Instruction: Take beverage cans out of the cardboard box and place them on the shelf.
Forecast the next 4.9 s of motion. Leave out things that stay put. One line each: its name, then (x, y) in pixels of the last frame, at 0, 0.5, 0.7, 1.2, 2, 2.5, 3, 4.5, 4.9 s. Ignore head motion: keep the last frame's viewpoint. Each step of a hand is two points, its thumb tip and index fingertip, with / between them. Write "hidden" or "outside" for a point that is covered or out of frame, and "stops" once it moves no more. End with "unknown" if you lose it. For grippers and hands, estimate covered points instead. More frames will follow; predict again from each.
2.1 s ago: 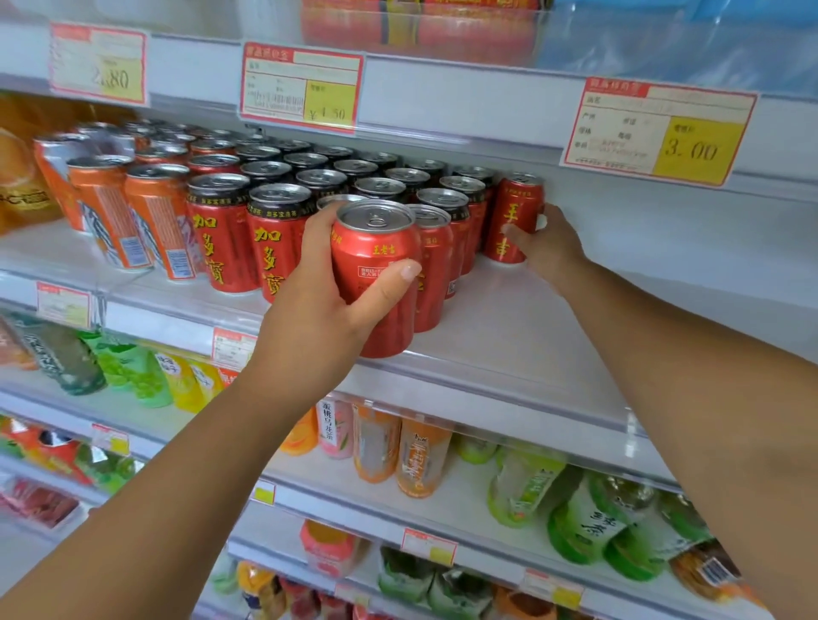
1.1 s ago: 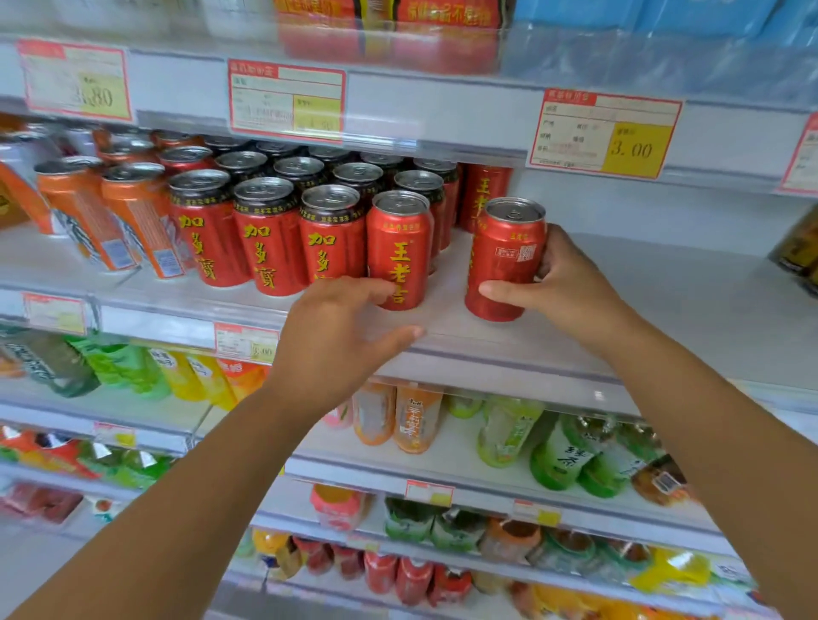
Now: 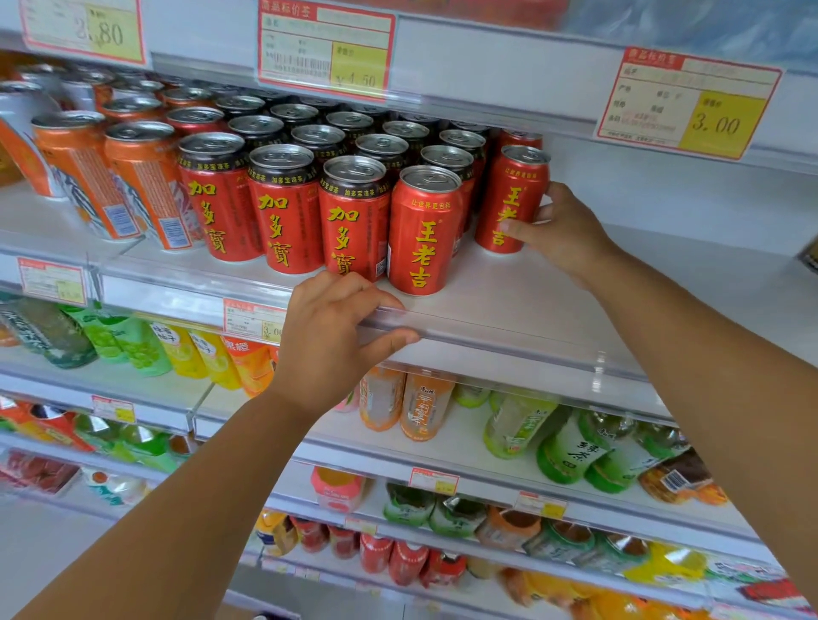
red Wanglaoji can: hidden hidden hidden outside outside outside (176, 606) (547, 251) (514, 225)
red Wanglaoji can: hidden hidden hidden hidden outside outside outside (388, 277) (399, 271)
left hand: (418, 329)/(394, 309) (419, 328)/(398, 307) (403, 321)/(393, 298) outside outside outside outside (443, 272)/(384, 209) (451, 267)/(395, 199)
right hand: (499, 224)/(528, 188) (496, 215)/(535, 187) (523, 206)/(557, 170) (252, 584)/(228, 569) outside outside (189, 619)/(196, 571) (517, 242)/(561, 183) (493, 246)/(536, 193)

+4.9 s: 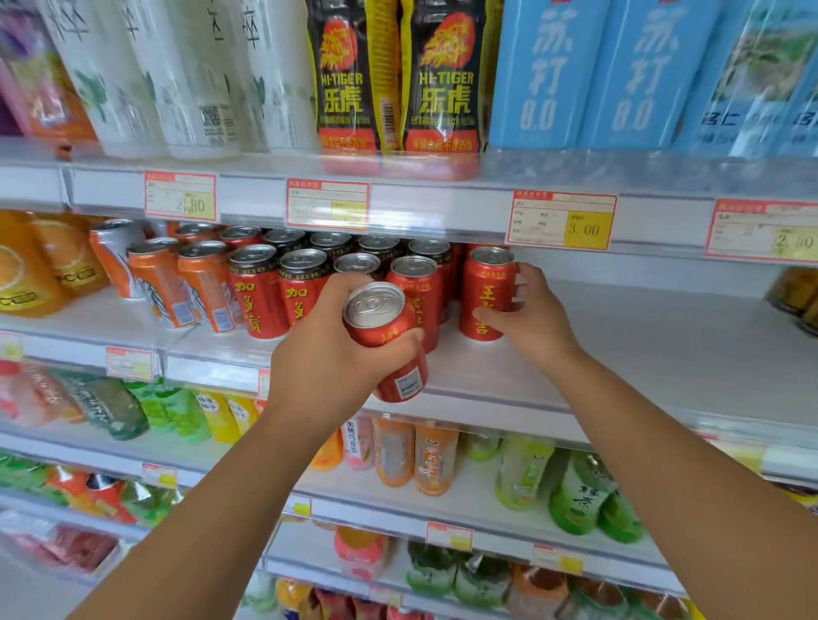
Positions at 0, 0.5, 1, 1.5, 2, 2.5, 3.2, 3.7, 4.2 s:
red Wanglaoji can: (487, 294) (478, 286) (481, 257) stops
red Wanglaoji can: (385, 340) (386, 343) (470, 318) (480, 321) (472, 316) (473, 307) stops
left hand: (421, 335)/(381, 289) (424, 335)/(382, 293) (492, 329)/(447, 267) (418, 394)/(397, 369) (416, 391)/(396, 368) (411, 393)/(395, 359) outside outside outside
right hand: (472, 312)/(505, 267) (461, 304)/(501, 259) (442, 350)/(484, 289) (475, 342)/(485, 304) (461, 337)/(483, 307) (467, 334)/(506, 296) outside outside outside

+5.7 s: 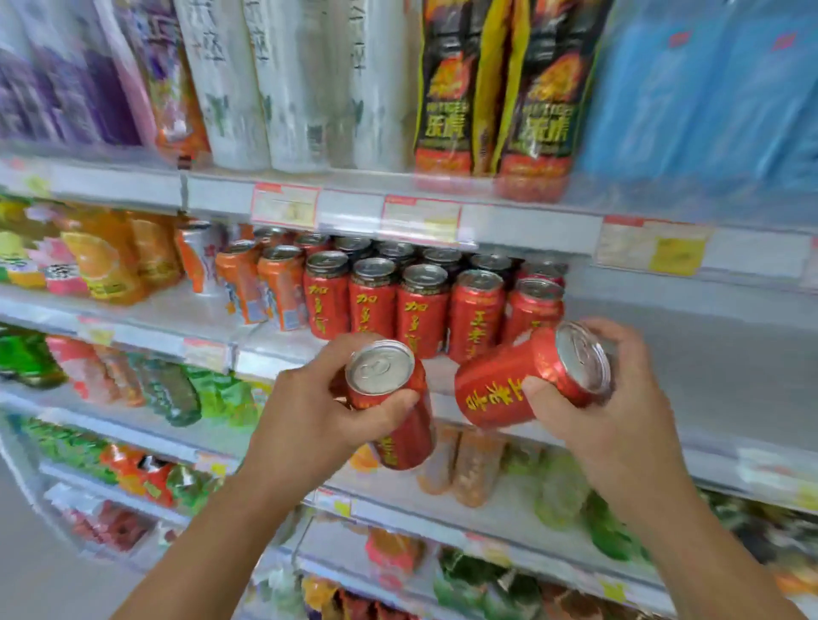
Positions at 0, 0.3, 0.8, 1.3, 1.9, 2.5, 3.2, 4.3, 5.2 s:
red Wanglaoji can: (530, 375) (662, 344) (609, 326) (595, 290) (606, 291) (606, 291) (606, 291) hidden hidden
red Wanglaoji can: (390, 403) (476, 364) (488, 352) (493, 345) (524, 350) (623, 339) (591, 297) hidden hidden
left hand: (415, 400)/(399, 352) (513, 352)/(493, 318) (522, 329)/(504, 311) (528, 322)/(504, 304) (560, 320)/(531, 302) (567, 390)/(543, 364) (535, 418)/(516, 391) outside outside
right hand: (512, 390)/(565, 334) (616, 344)/(654, 300) (581, 337)/(626, 297) (577, 295)/(608, 270) (586, 311)/(589, 281) (588, 352)/(631, 313) (575, 313)/(608, 287) outside outside

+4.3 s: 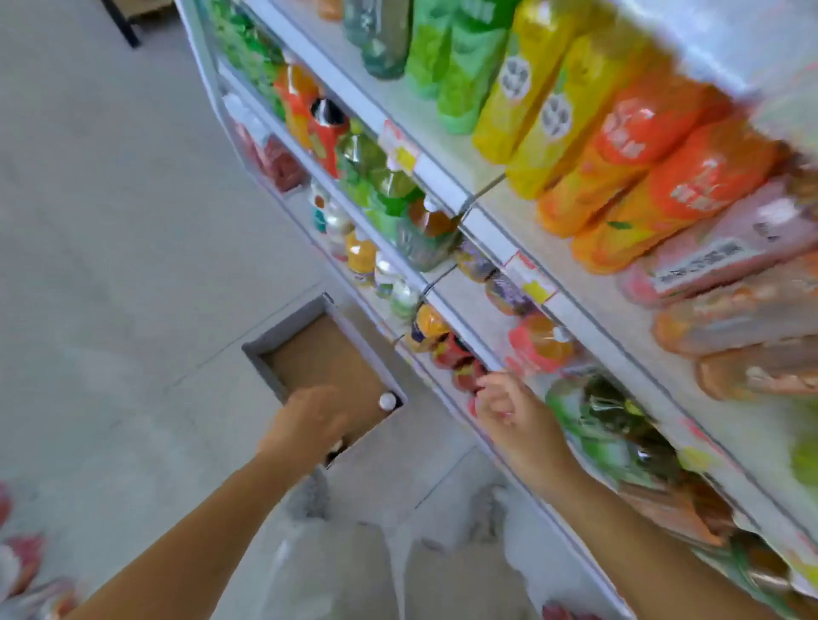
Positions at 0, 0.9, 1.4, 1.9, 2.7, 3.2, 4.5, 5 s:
red Wanglaoji can: (387, 401) (371, 400) (371, 402) (361, 361) hidden hidden hidden hidden
red Wanglaoji can: (335, 445) (336, 435) (339, 429) (321, 390) hidden hidden hidden hidden
left hand: (347, 419)/(343, 417) (348, 438)/(330, 429) (350, 429)/(328, 421) (335, 393)/(319, 380) unknown
right hand: (475, 404)/(473, 387) (373, 418)/(377, 388) (376, 413)/(382, 393) (367, 373)/(375, 348) unknown

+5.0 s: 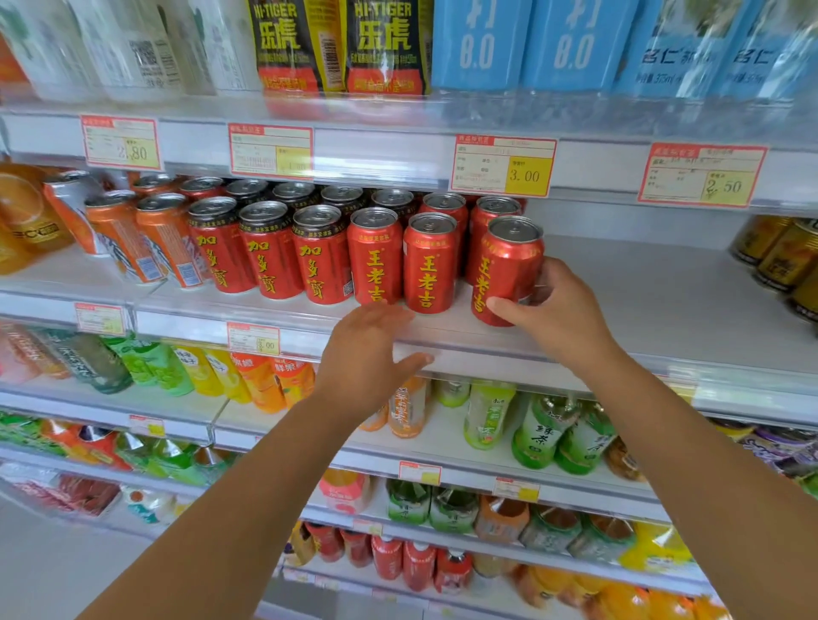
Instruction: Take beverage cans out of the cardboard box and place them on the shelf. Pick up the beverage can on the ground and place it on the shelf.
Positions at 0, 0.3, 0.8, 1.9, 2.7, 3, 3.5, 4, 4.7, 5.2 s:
red Wanglaoji can: (506, 271) (490, 277) (478, 270) hidden hidden hidden hidden hidden (528, 260) (528, 260)
red Wanglaoji can: hidden hidden hidden outside outside outside outside outside outside (607, 274)
red Wanglaoji can: hidden hidden hidden outside outside outside outside outside (708, 461) (492, 369)
left hand: (430, 357)/(410, 312) (420, 361)/(411, 322) (421, 361)/(411, 322) outside outside outside outside outside (745, 479)/(666, 389) (516, 371)/(486, 320)
right hand: (487, 303)/(512, 270) (478, 309)/(499, 268) (471, 296)/(504, 253) outside outside outside outside outside outside (588, 272)/(610, 248)

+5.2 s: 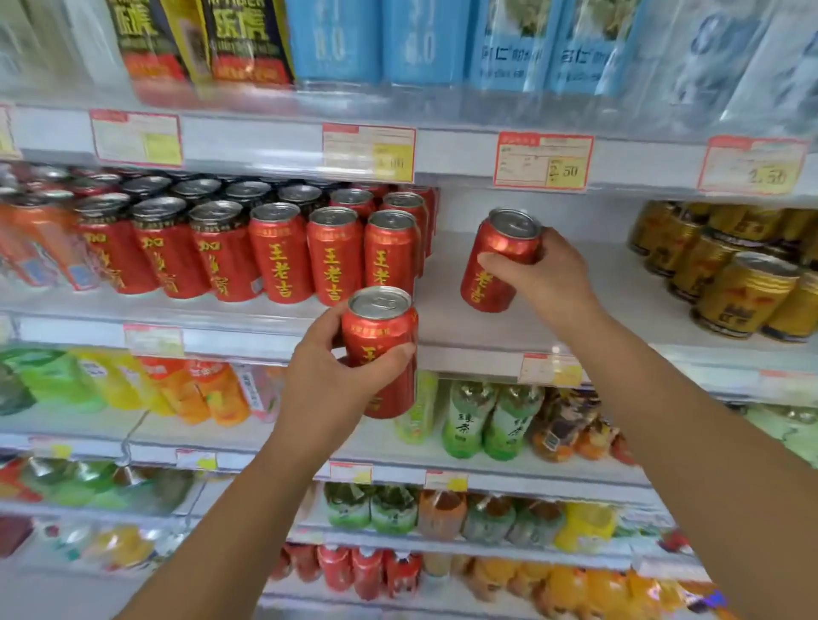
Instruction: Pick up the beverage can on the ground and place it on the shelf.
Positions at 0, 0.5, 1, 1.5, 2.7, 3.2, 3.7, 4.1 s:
red Wanglaoji can: (500, 261) (485, 242) (460, 206) (466, 199) hidden hidden hidden hidden
red Wanglaoji can: (380, 352) (400, 311) (392, 306) (429, 280) (459, 221) (469, 225) hidden hidden
left hand: (406, 353)/(379, 306) (426, 299)/(391, 265) (412, 294)/(392, 267) (453, 276)/(421, 240) (430, 340)/(410, 321) (451, 343)/(445, 316) outside outside
right hand: (480, 259)/(503, 237) (469, 259)/(490, 222) (449, 219)/(472, 195) (462, 242)/(456, 205) (449, 236)/(476, 211) (553, 276)/(584, 244) outside outside

